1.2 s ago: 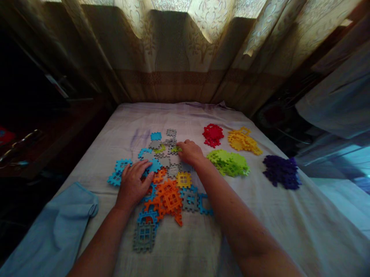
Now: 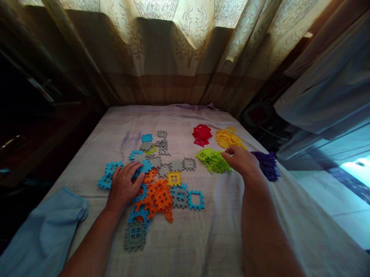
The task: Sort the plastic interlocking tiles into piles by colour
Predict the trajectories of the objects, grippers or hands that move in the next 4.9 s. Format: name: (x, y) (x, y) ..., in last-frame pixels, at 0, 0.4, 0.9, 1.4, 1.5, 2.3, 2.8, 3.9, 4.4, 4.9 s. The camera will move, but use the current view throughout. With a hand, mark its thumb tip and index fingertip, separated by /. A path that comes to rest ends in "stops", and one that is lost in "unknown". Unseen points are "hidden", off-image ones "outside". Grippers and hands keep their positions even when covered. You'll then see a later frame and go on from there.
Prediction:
lime green arched tile: (151, 151) (151, 151) (150, 153) (170, 146) (182, 146) hidden hidden hidden hidden hidden
pile of lime green tiles: (213, 160) (213, 160) (213, 160) (213, 160) (213, 160) (215, 161) (203, 158) (173, 131) (179, 133) (179, 133)
pile of orange and blue tiles: (150, 192) (150, 192) (150, 192) (150, 192) (150, 192) (141, 188) (131, 190) (125, 192) stops
blue square frame tile: (196, 200) (196, 200) (196, 200) (196, 200) (196, 200) (196, 200) (183, 206) stops
left hand: (142, 173)/(142, 165) (142, 173)/(143, 165) (142, 173)/(143, 165) (142, 173)/(143, 166) (142, 173)/(143, 166) (194, 181)/(191, 165) (187, 193)/(185, 174) (186, 194)/(182, 177) stops
right hand: (222, 153)/(224, 153) (173, 155)/(171, 156) (155, 149)/(153, 149) (174, 152)/(173, 152) (184, 153)/(184, 153) (223, 153)/(227, 147) (204, 153)/(209, 147) (172, 126)/(176, 122) (156, 138)/(154, 136) (163, 142)/(161, 139)

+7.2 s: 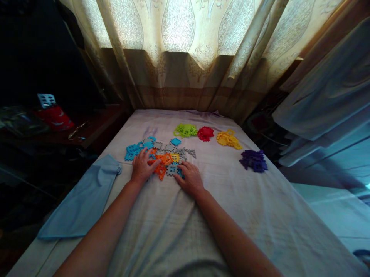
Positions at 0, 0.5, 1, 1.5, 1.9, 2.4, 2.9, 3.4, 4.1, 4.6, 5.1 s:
grey window tile: (172, 169) (172, 169) (172, 169) (185, 162) (207, 161) (207, 160) (207, 160) (207, 160) (207, 160) (207, 160) hidden
grey square frame tile: hidden hidden hidden hidden hidden hidden (180, 159) (180, 159) (208, 153) (205, 153) hidden
left hand: (158, 159)/(152, 150) (139, 155)/(140, 152) (124, 151)/(132, 152) (126, 151)/(133, 152) (127, 151)/(134, 152) (153, 160)/(155, 154) (157, 166)/(159, 164) (156, 166)/(160, 164) (146, 151)/(149, 152) (135, 148)/(138, 149) (136, 148)/(139, 149)
right hand: (176, 174)/(176, 166) (187, 165)/(184, 164) (172, 177)/(175, 166) (183, 167)/(188, 159) (205, 163)/(211, 158) (171, 165)/(172, 158) (187, 160)/(186, 159) (183, 165)/(182, 160) (215, 149)/(214, 154) (209, 150)/(208, 150) (194, 157)/(193, 157)

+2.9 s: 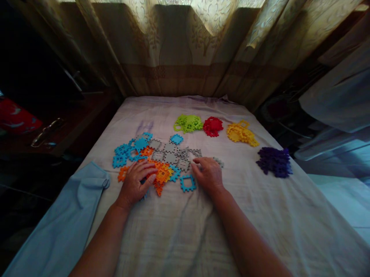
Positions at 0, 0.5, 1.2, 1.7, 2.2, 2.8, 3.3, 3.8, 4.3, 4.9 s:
grey square frame tile: (183, 164) (183, 163) (218, 154) (215, 154) hidden hidden hidden hidden hidden hidden
grey triangle tile: (197, 152) (197, 152) (197, 152) (197, 152) (196, 155) (208, 154) (206, 143) (205, 143) hidden hidden
grey triangle tile: hidden (185, 150) (185, 150) (185, 150) (185, 150) (185, 150) (185, 150) (185, 150) (199, 146) hidden
left hand: (154, 176)/(157, 171) (152, 175)/(157, 171) (139, 159)/(142, 158) (124, 153)/(130, 153) (126, 154)/(130, 153) stops
right hand: (192, 165)/(190, 163) (186, 170)/(186, 164) (228, 150)/(225, 155) (220, 151)/(217, 150) (200, 160)/(199, 159) (206, 161)/(211, 147) (206, 147)/(208, 140) (186, 158)/(183, 152) (202, 150)/(200, 147) (194, 155)/(191, 151)

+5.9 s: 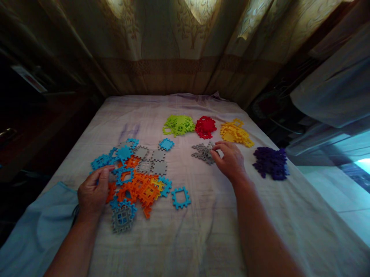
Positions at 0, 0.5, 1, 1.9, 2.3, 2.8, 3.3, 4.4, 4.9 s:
grey triangle tile: (210, 149) (212, 157) hidden hidden hidden hidden hidden hidden hidden
solid grey square tile: (160, 168) (160, 168) (160, 168) (159, 168) (162, 169) (164, 167) (165, 170) (209, 153) (211, 154)
left hand: (106, 170)/(112, 168) (107, 170)/(112, 168) (107, 170)/(113, 168) (108, 170)/(114, 168) (109, 170)/(115, 168) (109, 170)/(114, 168) (108, 170)/(114, 168) (110, 171)/(115, 169) (115, 172)/(120, 169)
right hand: (211, 151)/(211, 152) (214, 155)/(215, 156) (174, 169)/(165, 163) (165, 175)/(162, 170) (167, 175)/(164, 167) (166, 172)/(166, 166) (164, 179)/(167, 169) (214, 148)/(217, 147) (173, 166)/(163, 157)

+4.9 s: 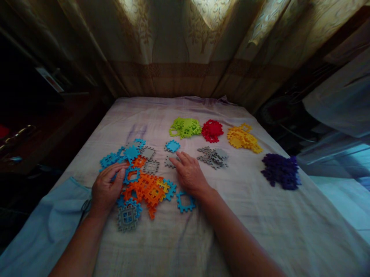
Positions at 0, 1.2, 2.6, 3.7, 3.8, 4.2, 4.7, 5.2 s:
solid grey square tile: (171, 162) (201, 150) stops
solid grey square tile: hidden hidden hidden (196, 156) (209, 155) (215, 158) stops
solid grey square tile: (149, 153) (149, 153) (149, 153) (149, 153) (149, 153) (151, 153) (158, 159) (166, 164)
left hand: (123, 171)/(127, 168) (123, 170)/(127, 168) (133, 152)/(129, 143) (159, 163)/(158, 150) (151, 160)/(149, 150) (147, 161)/(148, 153) (152, 162)/(154, 158) (159, 165)/(162, 162)
right hand: (179, 168)/(169, 159) (202, 155)/(203, 153) (183, 163)/(180, 165) (201, 153)/(197, 150) (211, 150)/(207, 150) (220, 151)/(217, 149) (214, 148)/(209, 147) (177, 169)/(171, 163)

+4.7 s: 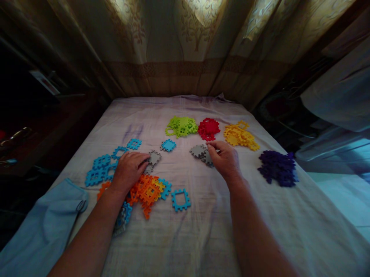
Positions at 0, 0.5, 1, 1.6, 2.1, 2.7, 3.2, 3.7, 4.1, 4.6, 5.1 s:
solid grey square tile: (154, 158) (161, 163) (196, 147) (212, 149) stops
grey triangle tile: hidden hidden (152, 158) (155, 160) (158, 157) (191, 151) (228, 151) (229, 155) (229, 155) hidden hidden
grey window tile: (148, 167) (148, 167) (148, 167) (148, 167) (148, 167) (148, 166) (147, 169) (144, 155) (167, 168) (231, 149) (228, 152)
left hand: (147, 162)/(150, 158) (154, 165)/(157, 162) (146, 160)/(144, 152) (147, 162)/(147, 157) (149, 159)/(150, 157) (154, 169)/(154, 158) (145, 170)/(146, 164) (141, 153)/(139, 149) (165, 164)/(164, 161) (164, 165)/(165, 159) (170, 150)/(167, 143)
right hand: (209, 146)/(204, 145) (172, 169)/(166, 163) (204, 148)/(201, 149) (224, 149)/(221, 152) (193, 153)/(189, 151) (198, 153)/(195, 153) (234, 153)/(234, 153) (235, 149)/(234, 152) (172, 166)/(172, 167) (234, 148)/(234, 146) (232, 150)/(233, 149)

